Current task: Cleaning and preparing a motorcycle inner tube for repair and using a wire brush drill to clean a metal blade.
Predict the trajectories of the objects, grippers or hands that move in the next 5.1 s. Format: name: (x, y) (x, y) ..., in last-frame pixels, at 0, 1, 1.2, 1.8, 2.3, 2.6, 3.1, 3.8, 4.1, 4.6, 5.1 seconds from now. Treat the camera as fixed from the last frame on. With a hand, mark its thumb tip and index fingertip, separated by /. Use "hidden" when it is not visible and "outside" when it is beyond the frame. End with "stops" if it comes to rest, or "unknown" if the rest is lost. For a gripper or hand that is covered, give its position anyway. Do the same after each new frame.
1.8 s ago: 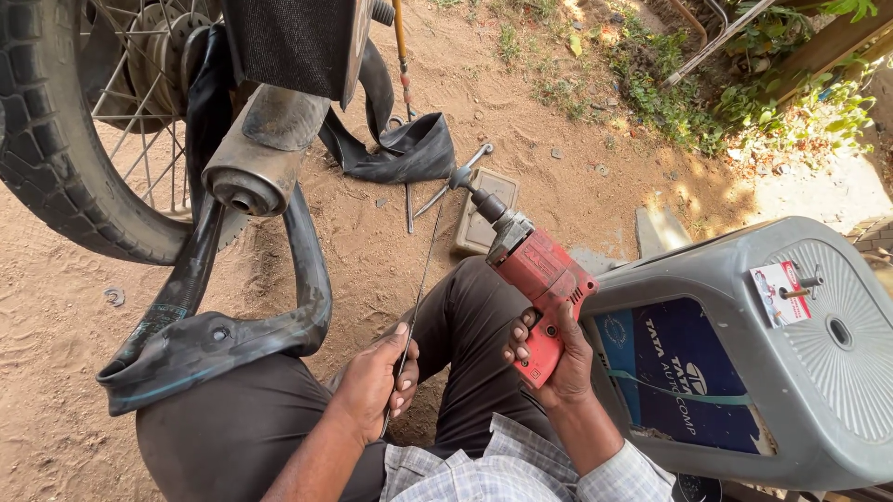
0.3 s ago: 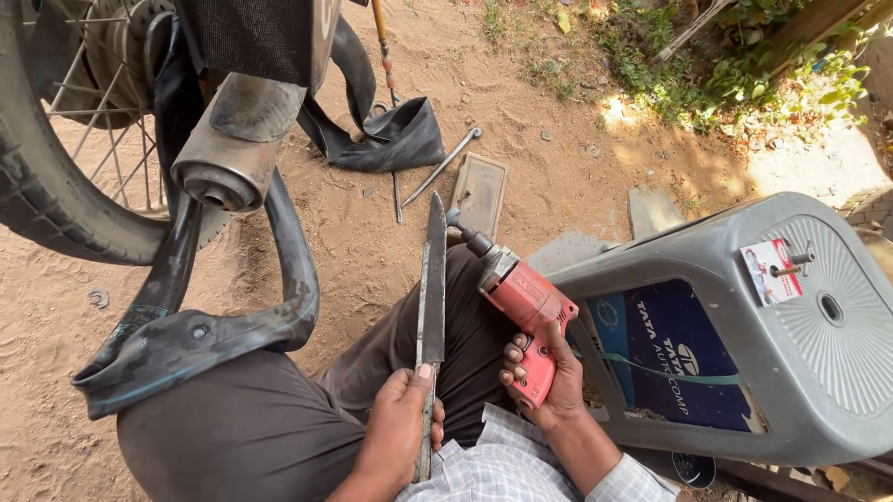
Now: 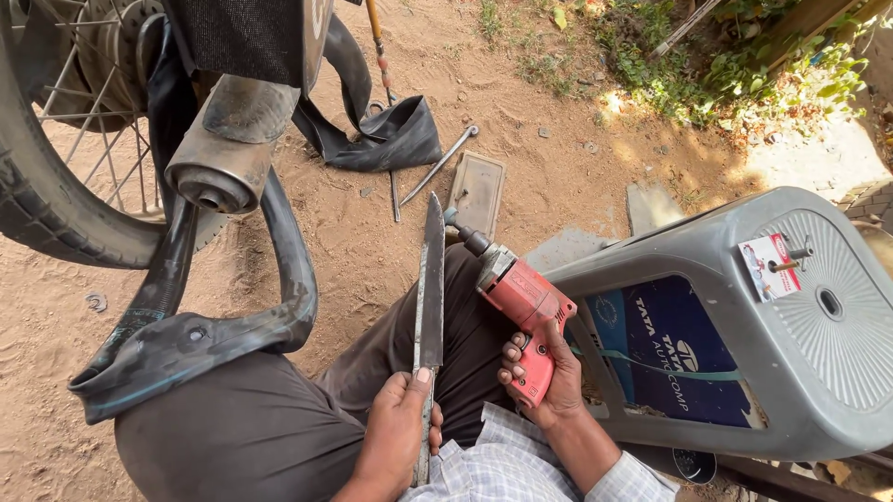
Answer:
long metal knife: (428, 337) (432, 323) (432, 320) (432, 314) (431, 304) (430, 295) (429, 291) (430, 275) (434, 269) (437, 259) (440, 251)
left hand: (424, 371)/(430, 397) (428, 357)/(435, 383) (430, 356)/(435, 381) (429, 349)/(435, 373) (428, 338)/(435, 361) (428, 330)/(432, 355) (428, 324)/(433, 348) (428, 308)/(431, 332) (431, 301)/(435, 323) (434, 292)/(437, 312) (437, 284)/(440, 303)

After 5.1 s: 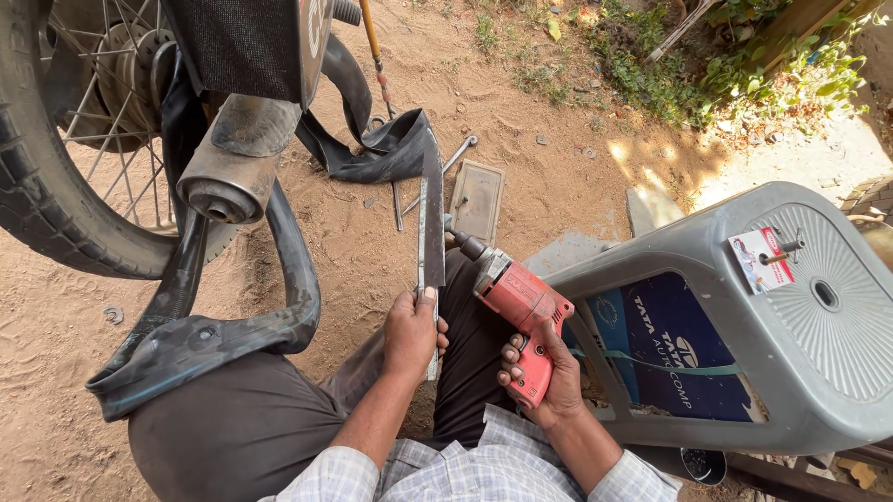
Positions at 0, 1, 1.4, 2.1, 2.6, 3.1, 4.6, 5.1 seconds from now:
long metal knife: (431, 257) (423, 233) (441, 223) (451, 245) (447, 254) (444, 266) (440, 285) (438, 293)
left hand: (429, 290)/(433, 308) (423, 269)/(424, 282) (443, 275)/(419, 286) (449, 284)/(447, 297) (445, 292)/(446, 303) (444, 302)/(446, 314) (440, 324)/(443, 339) (436, 332)/(440, 346)

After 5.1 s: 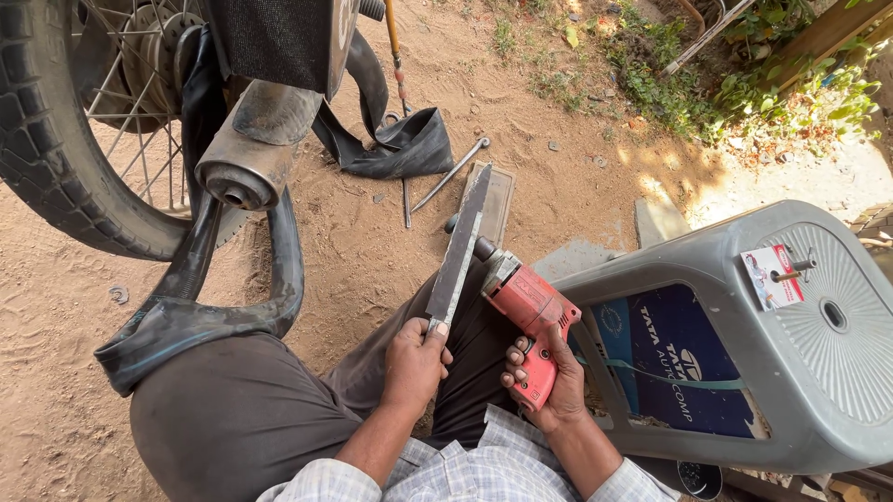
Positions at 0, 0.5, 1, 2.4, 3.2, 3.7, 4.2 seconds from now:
long metal knife: (448, 286) (443, 292) (439, 302) (435, 316) (444, 286) (437, 291) (33, 266)
left hand: (443, 325)/(446, 339) (439, 333)/(441, 346) (434, 340)/(436, 357) (428, 359)/(432, 373) (442, 328)/(441, 339) (426, 327)/(449, 343) (159, 338)/(192, 333)
right hand: (560, 326)/(527, 345) (560, 327)/(526, 346) (561, 327)/(527, 346) (562, 327)/(528, 345) (563, 326)/(525, 343) (562, 324)/(525, 342) (573, 312)/(536, 331)

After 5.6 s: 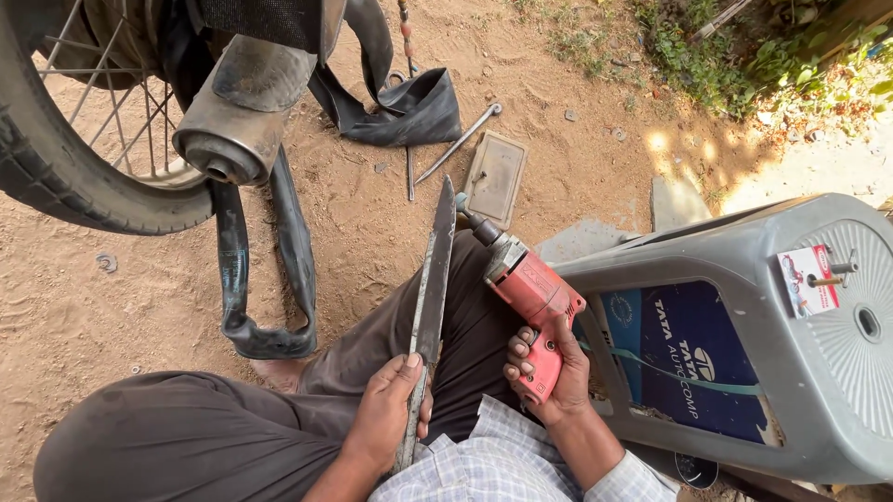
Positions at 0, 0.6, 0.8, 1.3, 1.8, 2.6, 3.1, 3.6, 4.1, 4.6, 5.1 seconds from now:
long metal knife: (428, 317) (434, 304) (434, 300) (435, 288) (438, 277) (439, 262) (439, 255) (439, 248) (440, 242) (441, 235) (432, 230)
left hand: (415, 355)/(426, 383) (424, 338)/(433, 366) (424, 334)/(434, 360) (425, 320)/(432, 348) (428, 307)/(435, 334) (430, 292)/(438, 317) (430, 286)/(437, 310) (430, 279)/(441, 299) (430, 273)/(440, 295) (433, 268)/(442, 288) (425, 262)/(435, 280)

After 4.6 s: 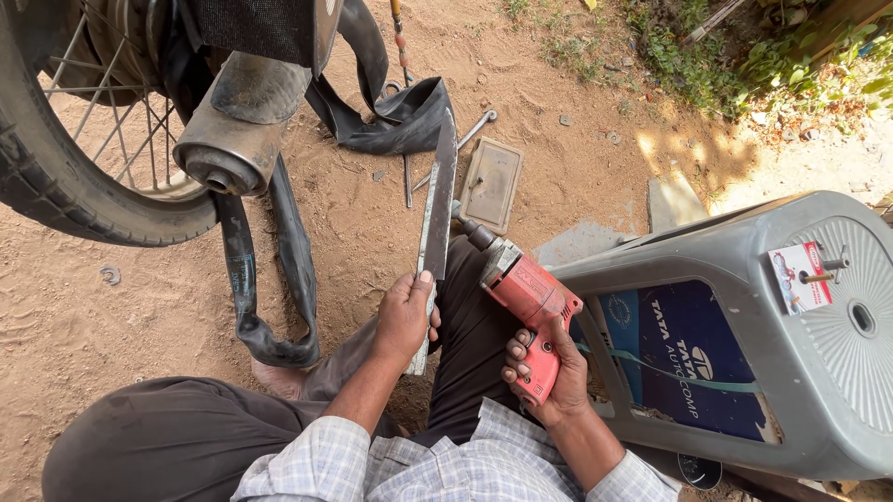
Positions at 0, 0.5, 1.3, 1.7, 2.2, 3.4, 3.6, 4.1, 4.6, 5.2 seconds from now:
long metal knife: (434, 241) (424, 236) (435, 228) (430, 225) (461, 229) (460, 236) (459, 239) (459, 250) (456, 255) (454, 262)
left hand: (426, 274)/(436, 294) (418, 268)/(429, 286) (427, 260)/(437, 277) (424, 258)/(435, 276) (433, 260)/(427, 276) (456, 268)/(457, 286) (456, 271)/(457, 290) (458, 282)/(458, 302) (453, 289)/(454, 309) (449, 298)/(450, 318)

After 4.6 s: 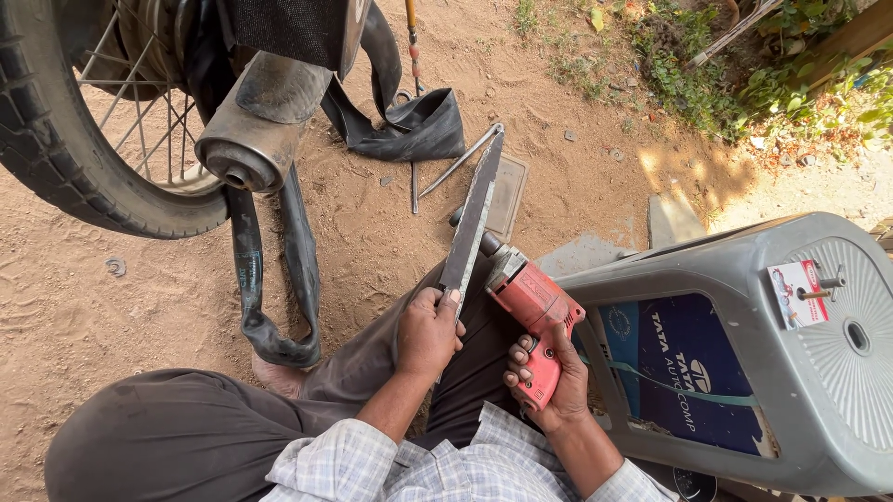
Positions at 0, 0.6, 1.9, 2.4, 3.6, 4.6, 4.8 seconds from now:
long metal knife: (460, 258) (458, 265) (450, 274) (448, 280) (444, 292) (417, 291) (419, 304)
left hand: (457, 292)/(456, 311) (452, 300)/(453, 320) (446, 311)/(446, 331) (443, 318)/(444, 338) (436, 331)/(438, 353) (415, 322)/(431, 343) (417, 333)/(431, 357)

